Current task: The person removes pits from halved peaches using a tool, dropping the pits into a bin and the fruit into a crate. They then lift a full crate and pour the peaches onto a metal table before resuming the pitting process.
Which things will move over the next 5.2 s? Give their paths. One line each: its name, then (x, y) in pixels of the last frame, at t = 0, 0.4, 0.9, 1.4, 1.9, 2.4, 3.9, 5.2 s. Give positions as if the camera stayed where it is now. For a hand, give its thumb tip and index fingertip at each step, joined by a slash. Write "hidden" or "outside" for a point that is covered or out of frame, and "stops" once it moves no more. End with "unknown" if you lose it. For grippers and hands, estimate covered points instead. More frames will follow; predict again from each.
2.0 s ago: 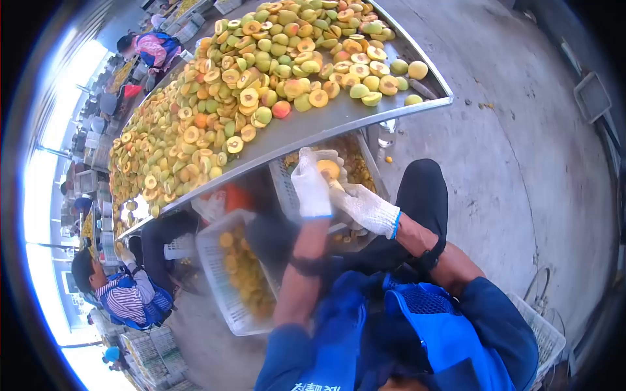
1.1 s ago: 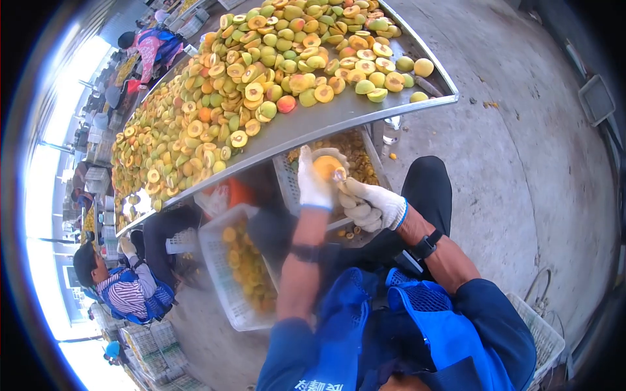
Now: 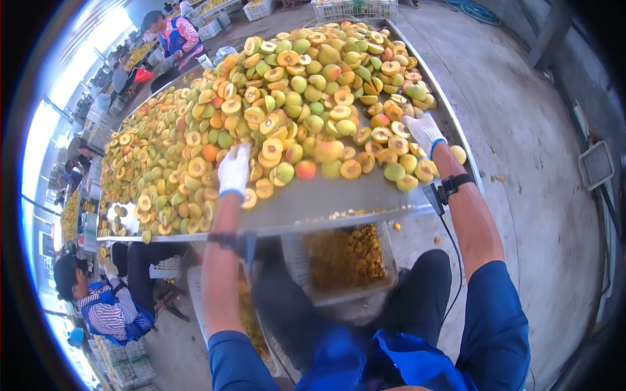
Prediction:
small metal pitting tool: hidden hidden hidden hidden hidden hidden (350, 298) (356, 310)
bunch of peach halves: (311, 100) (306, 95) (299, 98) (308, 126) (333, 146) (338, 177) (316, 181) (316, 181)
yellow-green peach half: hidden hidden hidden hidden hidden hidden (338, 294) (349, 302)
left hand: (245, 145)/(241, 147) (254, 97)/(236, 106) (259, 100)/(256, 103) (285, 125)/(286, 114) (308, 146)/(311, 128) (314, 193)/(305, 170) (323, 290)/(335, 279) (332, 286)/(350, 288)
right hand: (404, 117)/(407, 116) (361, 69)/(367, 69) (336, 72)/(344, 74) (317, 107)/(325, 103) (351, 135)/(354, 120) (354, 231)/(353, 211) (353, 312)/(352, 306) (349, 321)/(344, 319)

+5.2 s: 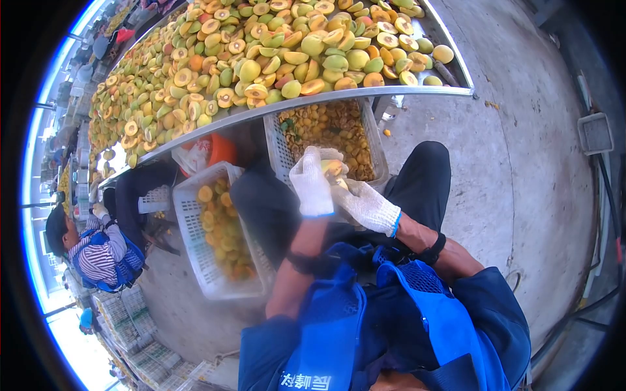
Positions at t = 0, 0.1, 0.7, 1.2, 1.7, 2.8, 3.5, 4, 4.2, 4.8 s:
small metal pitting tool: (340, 182) (341, 182) (345, 183) (354, 182) (357, 179) (356, 177) (345, 155) (343, 152) (342, 146) (348, 136)
yellow-green peach half: (332, 169) (333, 169) (339, 167) (349, 165) (356, 163) (359, 165) (296, 143) hidden hidden hidden
left hand: (313, 148)/(333, 154) (312, 147)/(334, 153) (321, 141)/(341, 152) (333, 142)/(351, 149) (344, 145)/(361, 150) (357, 143)/(368, 160) (276, 125)/(295, 129) (191, 193)/(186, 195) (301, 148)/(299, 147) (334, 173)/(334, 175)
right hand: (333, 193)/(328, 196) (333, 191)/(327, 193) (337, 194)/(327, 192) (349, 195)/(340, 210) (352, 196)/(346, 209) (356, 193)/(359, 208) (349, 170)/(349, 149) (345, 161)/(354, 161) (344, 154)/(353, 154) (350, 142)/(354, 143)

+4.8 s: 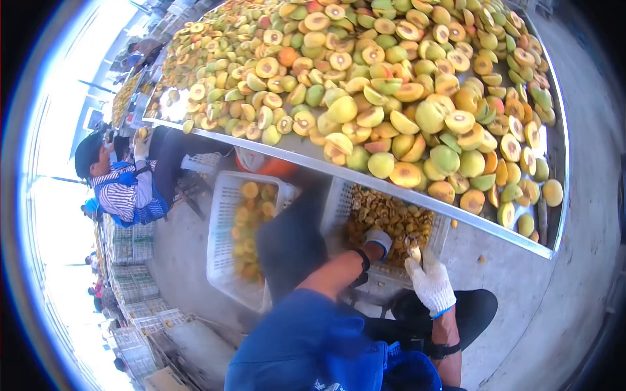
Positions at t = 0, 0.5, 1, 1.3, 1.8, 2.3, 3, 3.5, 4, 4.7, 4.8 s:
small metal pitting tool: (413, 248) (415, 252) (397, 283) (383, 286) (378, 287) (378, 294) (378, 309) (403, 287) (387, 275) (405, 274) (403, 281)
yellow peach half: hidden hidden (377, 267) (370, 272) (374, 270) (378, 282) (385, 294) (318, 257) hidden hidden hidden
pale yellow peach half: hidden hidden hidden hidden hidden hidden hidden hidden hidden (372, 169) (368, 190)
left hand: (383, 242)/(382, 241) (404, 250)/(402, 245) (361, 253)/(385, 244) (349, 253)/(380, 252) (351, 249)/(380, 253) (360, 255)/(388, 269) (381, 260)/(398, 293) (285, 231)/(318, 235) (252, 225)/(251, 211) (375, 154)/(376, 145) (355, 170)/(367, 168)
right hand: (410, 260)/(415, 256) (411, 268)/(410, 262) (392, 300)/(395, 291) (375, 301)/(382, 292) (373, 299)/(379, 283) (370, 305)/(369, 295) (383, 315)/(380, 332) (411, 286)/(396, 307) (385, 283)/(379, 294) (399, 285)/(389, 286) (397, 294)/(387, 291)

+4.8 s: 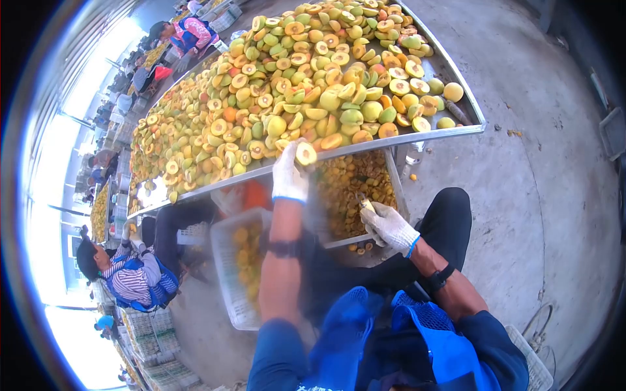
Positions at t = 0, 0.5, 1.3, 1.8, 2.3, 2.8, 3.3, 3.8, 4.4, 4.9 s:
small metal pitting tool: (365, 202) (347, 197) (351, 202) (354, 212) (356, 215) (359, 213) (350, 204) (353, 208) (360, 206) (364, 206)
pale yellow peach half: (305, 153) (331, 192) (343, 193) (347, 200) (351, 203) (345, 198) (340, 199) (345, 199) (346, 200) (274, 213)
left hand: (290, 143)/(298, 141) (302, 176)/(334, 173) (316, 172)/(349, 178) (324, 173)/(355, 190) (342, 175)/(362, 206) (323, 173)/(348, 186) (318, 182)/(341, 184) (326, 182)/(347, 186) (331, 180)/(348, 188) (258, 196)/(275, 196)
right hand: (364, 212)/(360, 219) (346, 209)/(347, 214) (350, 212)/(348, 212) (351, 219)/(354, 239) (361, 220)/(375, 236) (370, 211)/(374, 229) (353, 211)/(355, 212) (352, 213)/(354, 210) (364, 213)/(374, 212) (364, 214)/(368, 204)

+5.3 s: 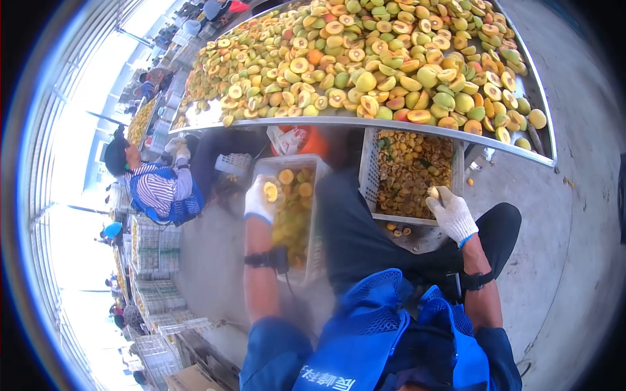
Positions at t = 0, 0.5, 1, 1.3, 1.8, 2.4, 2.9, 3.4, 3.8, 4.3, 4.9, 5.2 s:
small metal pitting tool: (432, 193) (427, 191) (443, 187) (432, 186) (436, 191) (433, 181) (419, 189) (423, 194) (424, 200) (424, 201) (433, 188) (449, 179)
pale yellow peach half: (271, 192) (290, 180) (287, 163) hidden hidden hidden hidden hidden hidden hidden hidden hidden
yellow peach half: (369, 105) (369, 105) (369, 105) (369, 105) (364, 97) (383, 145) (410, 179) (419, 183) (421, 188) (425, 193) (409, 176) hidden
left hand: (259, 174)/(271, 178) (272, 164)/(290, 161) (281, 151)/(286, 149) (285, 150)/(275, 141) (379, 108)/(375, 98) (363, 127)/(391, 130) (396, 168)/(412, 159) (406, 159)/(427, 168) (403, 161)/(432, 176) (416, 158)/(436, 195) (390, 147)/(415, 157) (297, 146)/(307, 150)
right hand: (430, 199)/(435, 196) (425, 198)/(432, 197) (441, 194)/(445, 196) (430, 194)/(433, 191) (433, 195)/(438, 195) (435, 195)/(432, 193) (420, 201)/(416, 201) (423, 202)/(418, 204) (422, 209)/(414, 213) (431, 206)/(426, 232) (440, 191)/(435, 215) (452, 184)/(444, 204)

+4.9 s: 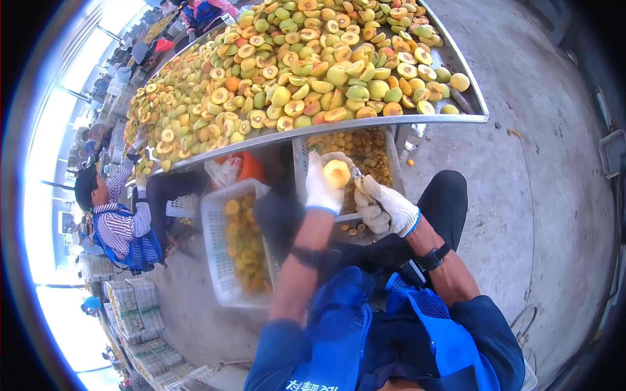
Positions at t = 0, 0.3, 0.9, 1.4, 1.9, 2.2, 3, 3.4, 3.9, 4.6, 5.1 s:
small metal pitting tool: (358, 178) (375, 165) (370, 168) (371, 170) (360, 170) (360, 169) (356, 181) (360, 175) (374, 161) (371, 163) (351, 168)
orange-yellow peach half: (335, 114) (335, 114) (335, 114) (339, 133) (343, 157) (349, 164) (353, 169) (348, 164) hidden hidden hidden
yellow peach half: (285, 124) (285, 124) (285, 124) (285, 124) (285, 124) (285, 124) (285, 124) (285, 124) (285, 124) (282, 118) (321, 153)
left hand: (310, 152)/(337, 154) (224, 175)/(235, 176) (330, 108)/(313, 116) (345, 107)/(332, 103) (317, 141)/(346, 139) (334, 145)/(352, 142) (338, 144)/(360, 159) (330, 141)/(356, 153) (210, 185)/(206, 185) (287, 119)/(273, 121) (302, 145)/(322, 137)
right hand: (366, 179)/(367, 203) (380, 169)/(377, 190) (370, 176)/(371, 192) (370, 174)/(371, 190) (359, 182)/(355, 182) (360, 177)/(356, 176) (357, 185)/(356, 207) (370, 177)/(372, 198) (375, 166)/(376, 185) (370, 170)/(373, 181) (356, 182)/(351, 184)

